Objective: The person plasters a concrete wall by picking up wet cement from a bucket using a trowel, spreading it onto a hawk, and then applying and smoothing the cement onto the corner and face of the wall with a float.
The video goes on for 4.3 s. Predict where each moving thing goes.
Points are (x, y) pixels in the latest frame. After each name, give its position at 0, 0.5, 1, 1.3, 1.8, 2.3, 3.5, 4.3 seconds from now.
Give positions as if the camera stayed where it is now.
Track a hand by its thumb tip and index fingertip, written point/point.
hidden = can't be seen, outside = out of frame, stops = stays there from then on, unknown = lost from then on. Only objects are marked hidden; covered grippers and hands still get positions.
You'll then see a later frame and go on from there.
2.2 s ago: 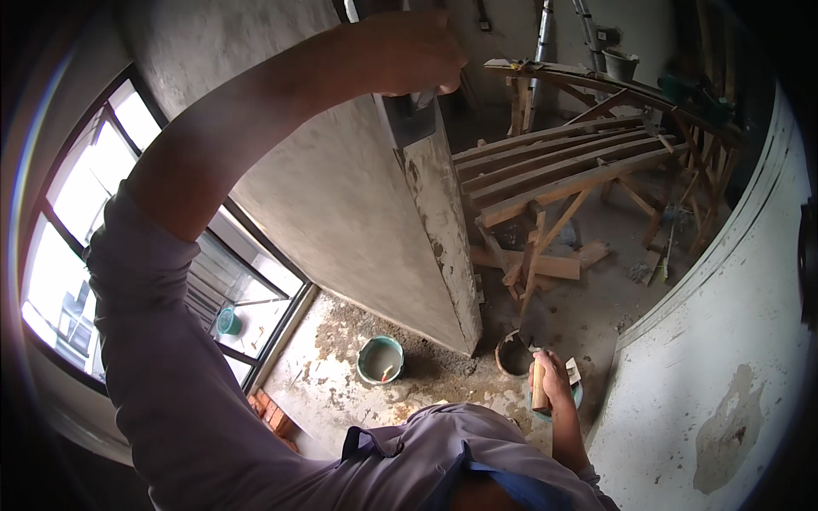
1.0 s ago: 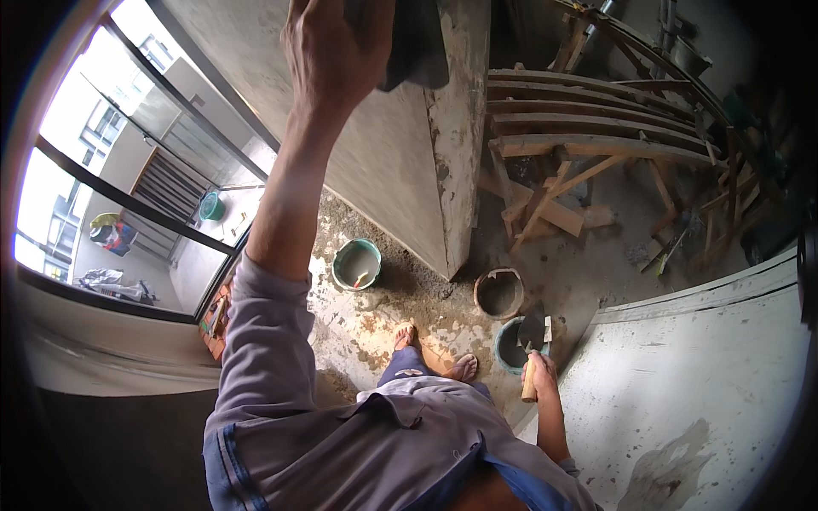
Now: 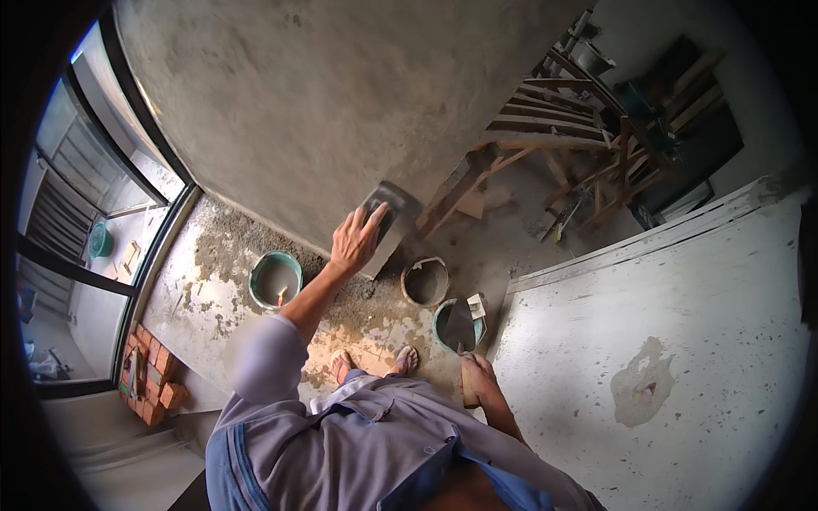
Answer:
dark rectangular plastering float: (385, 212) (458, 110) (534, 25) (461, 64) (258, 334) (254, 328) (256, 333) (387, 211)
pointed trowel with wooden handle: (461, 345) (453, 345) (463, 326) (459, 335) (453, 268) hidden (403, 374) (438, 423)
left hand: (383, 221)/(395, 195) (443, 139)/(468, 108) (515, 21)/outside (459, 94)/(485, 52) (256, 328)/(237, 313) (250, 323)/(244, 321) (242, 331)/(247, 325) (381, 222)/(365, 198)
right hand: (464, 356)/(462, 360) (455, 360)/(454, 368) (461, 341)/(462, 346) (458, 347)/(459, 352) (477, 375)/(474, 328) outside (421, 399)/(424, 399) (443, 428)/(437, 430)

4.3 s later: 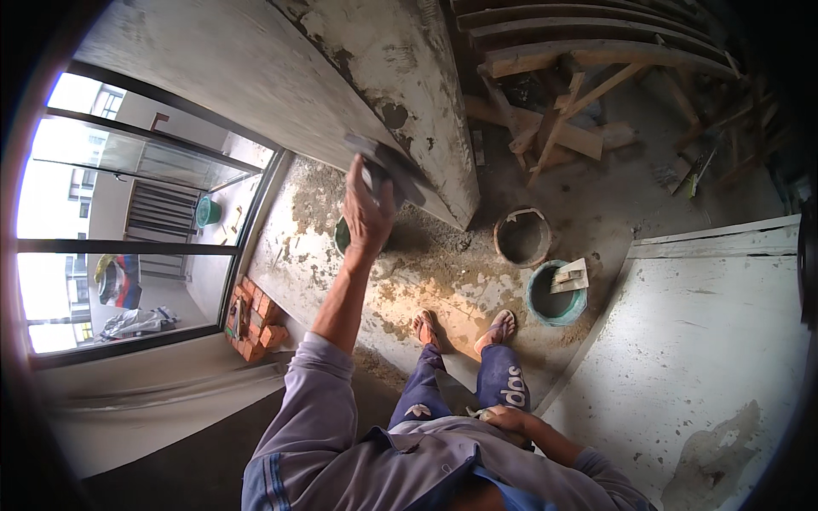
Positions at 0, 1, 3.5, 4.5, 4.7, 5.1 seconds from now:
dark rectangular plastering float: (386, 170) (356, 229) (331, 203) (348, 194) (350, 192) (358, 189)
pointed trowel with wooden handle: (481, 414) (470, 329) (533, 244) (474, 205) (483, 204) (472, 189)
left hand: (383, 184)/(348, 160) (341, 234)/(325, 222) (336, 205)/(313, 201) (333, 204)/(322, 189) (334, 204)/(323, 189) (341, 205)/(338, 187)
right hand: (479, 423)/(479, 420) (480, 357)/(489, 341) (534, 276)/(544, 264) (495, 247)/(502, 231) (503, 246)/(513, 226) (493, 237)/(506, 223)

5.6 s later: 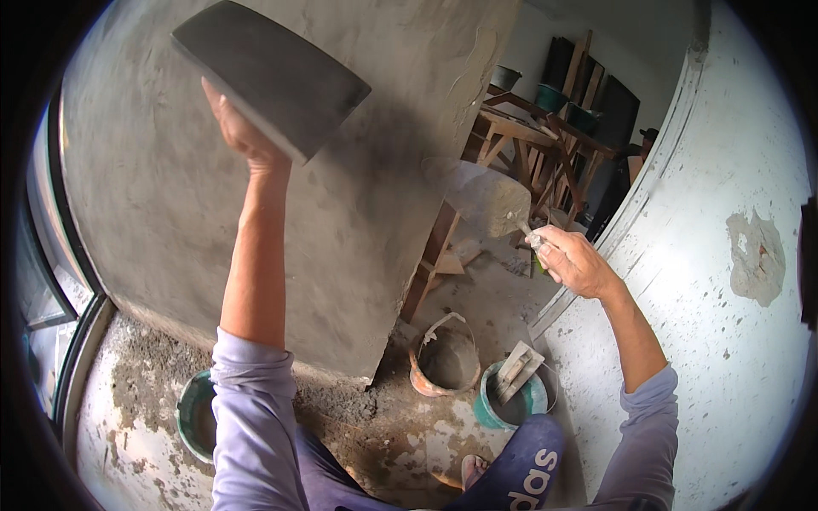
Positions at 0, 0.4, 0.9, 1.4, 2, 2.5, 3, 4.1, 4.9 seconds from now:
dark rectangular plastering float: (271, 77) (286, 76) (287, 70) (291, 69) (474, 10) (394, 192) (461, 5) (389, 317) (298, 316)
pointed trowel with wooden handle: (498, 208) (579, 79) (481, 219) (502, 177) (464, 371) (452, 374) (456, 376) (447, 376) (431, 392)
left hand: (225, 95)/(236, 66) (251, 84)/(249, 57) (262, 73)/(256, 47) (265, 73)/(269, 54) outside (401, 204)/(407, 154) outside (376, 311)/(387, 277) (274, 309)/(261, 273)
right hand: (547, 239)/(536, 237) (614, 128)/(592, 132) (537, 234)/(534, 234) (545, 217)/(544, 220) (470, 392)/(460, 397) (457, 397)/(449, 402) (459, 397)/(452, 401) (451, 402)/(446, 405) (469, 415)/(473, 398)

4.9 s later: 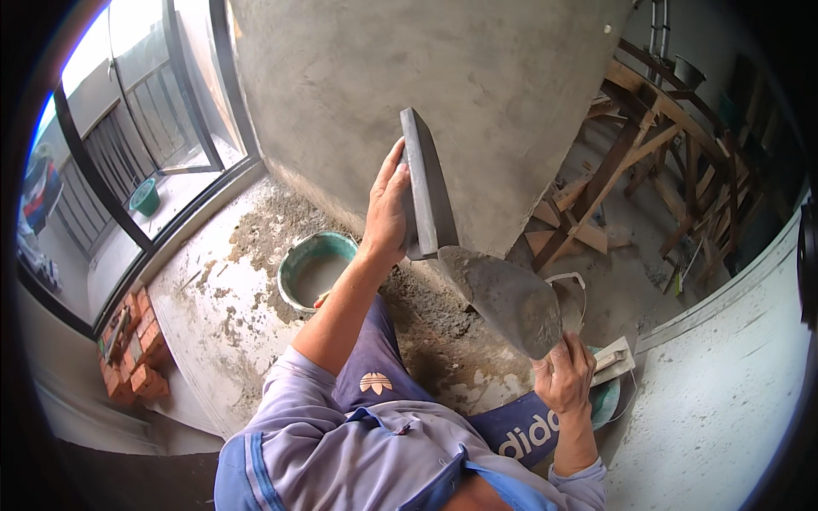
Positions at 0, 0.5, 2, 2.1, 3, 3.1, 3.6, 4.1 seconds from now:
dark rectangular plastering float: (427, 183) (427, 237) (458, 263) (457, 265) (430, 317) (425, 317) (422, 317) (417, 315)
pointed trowel with wooden handle: (514, 307) (516, 277) (593, 242) (615, 237) (686, 72) (668, 88) (683, 78) (696, 67)
left hand: (407, 165)/(408, 140) (423, 240)/(428, 221) (441, 248)/(464, 245) (441, 251)/(464, 248) (426, 304)/(444, 297) (420, 306)/(436, 300) (413, 308)/(426, 305) (408, 309)/(421, 308)
right hand: (535, 351)/(548, 334) (526, 344)/(537, 322) (596, 303)/(613, 276) (603, 295)/(621, 262) (713, 135)/(699, 131) (700, 156)/(690, 154) (715, 140)/(700, 140) (723, 124)/(710, 124)

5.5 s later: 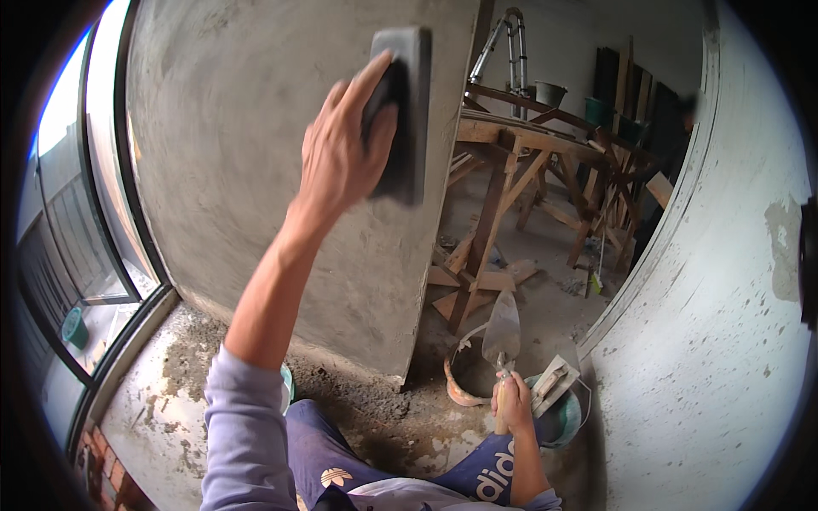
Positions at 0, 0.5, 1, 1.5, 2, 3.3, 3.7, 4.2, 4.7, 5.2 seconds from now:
dark rectangular plastering float: (399, 115) (423, 78) (416, 126) (405, 177) (385, 259) (339, 306) (307, 380) (323, 402) (330, 419) (336, 421)
pointed trowel with wooden handle: (502, 342) (475, 386) (465, 390) (462, 394) (462, 393) (443, 355) (421, 293) (424, 317) (412, 333) (410, 339)
left hand: (389, 112)/(386, 57) (432, 51)/(431, 18) (420, 126)/(425, 84) (409, 186)/(412, 143) (383, 267)/(384, 230) (334, 298)/(313, 265) (301, 375)/(283, 348) (319, 398)/(306, 378) (327, 415)/(314, 396) (334, 418)/(320, 398)
right hand: (510, 377)/(498, 377) (478, 409)/(469, 414) (469, 413)/(463, 421) (467, 415)/(461, 424) (466, 414)/(460, 421) (466, 360)/(438, 365) (445, 312)/(414, 319) (449, 332)/(418, 338) (430, 352)/(410, 359) (430, 357)/(405, 364)

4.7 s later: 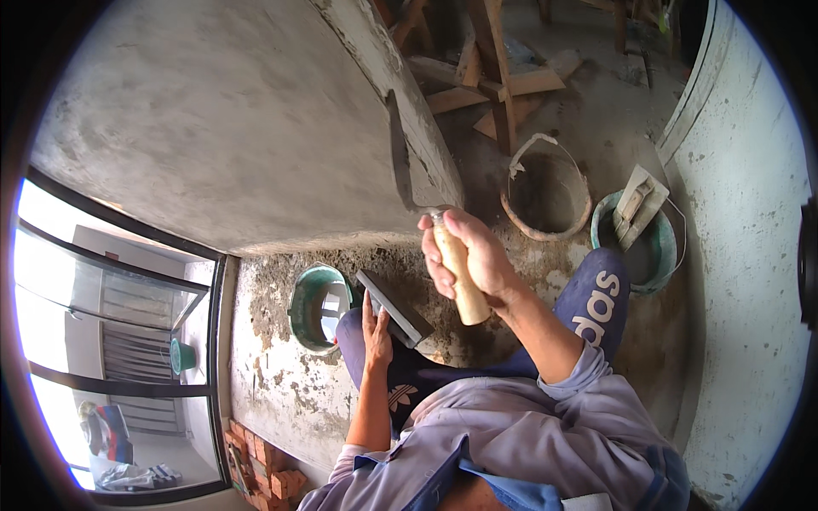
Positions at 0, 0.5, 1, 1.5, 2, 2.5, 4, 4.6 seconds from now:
dark rectangular plastering float: (392, 308) (399, 309) (357, 247) (309, 69) outside (400, 211) (334, 245) (398, 303)
pointed trowel with wooden handle: (414, 194) (419, 200) (480, 231) (490, 223) (498, 221) (496, 227) (455, 275) (610, 161)
left hand: (385, 307)/(369, 289) (393, 308)/(376, 289) (347, 248)/(313, 215) (326, 73)/(293, 35) unknown
right hand: (448, 212)/(426, 230) (454, 217)/(427, 234) (496, 236)/(483, 245) (503, 245)/(496, 250) (511, 240)/(503, 247) (505, 242)/(497, 248) (525, 281)/(507, 280) (624, 214)/(633, 192)

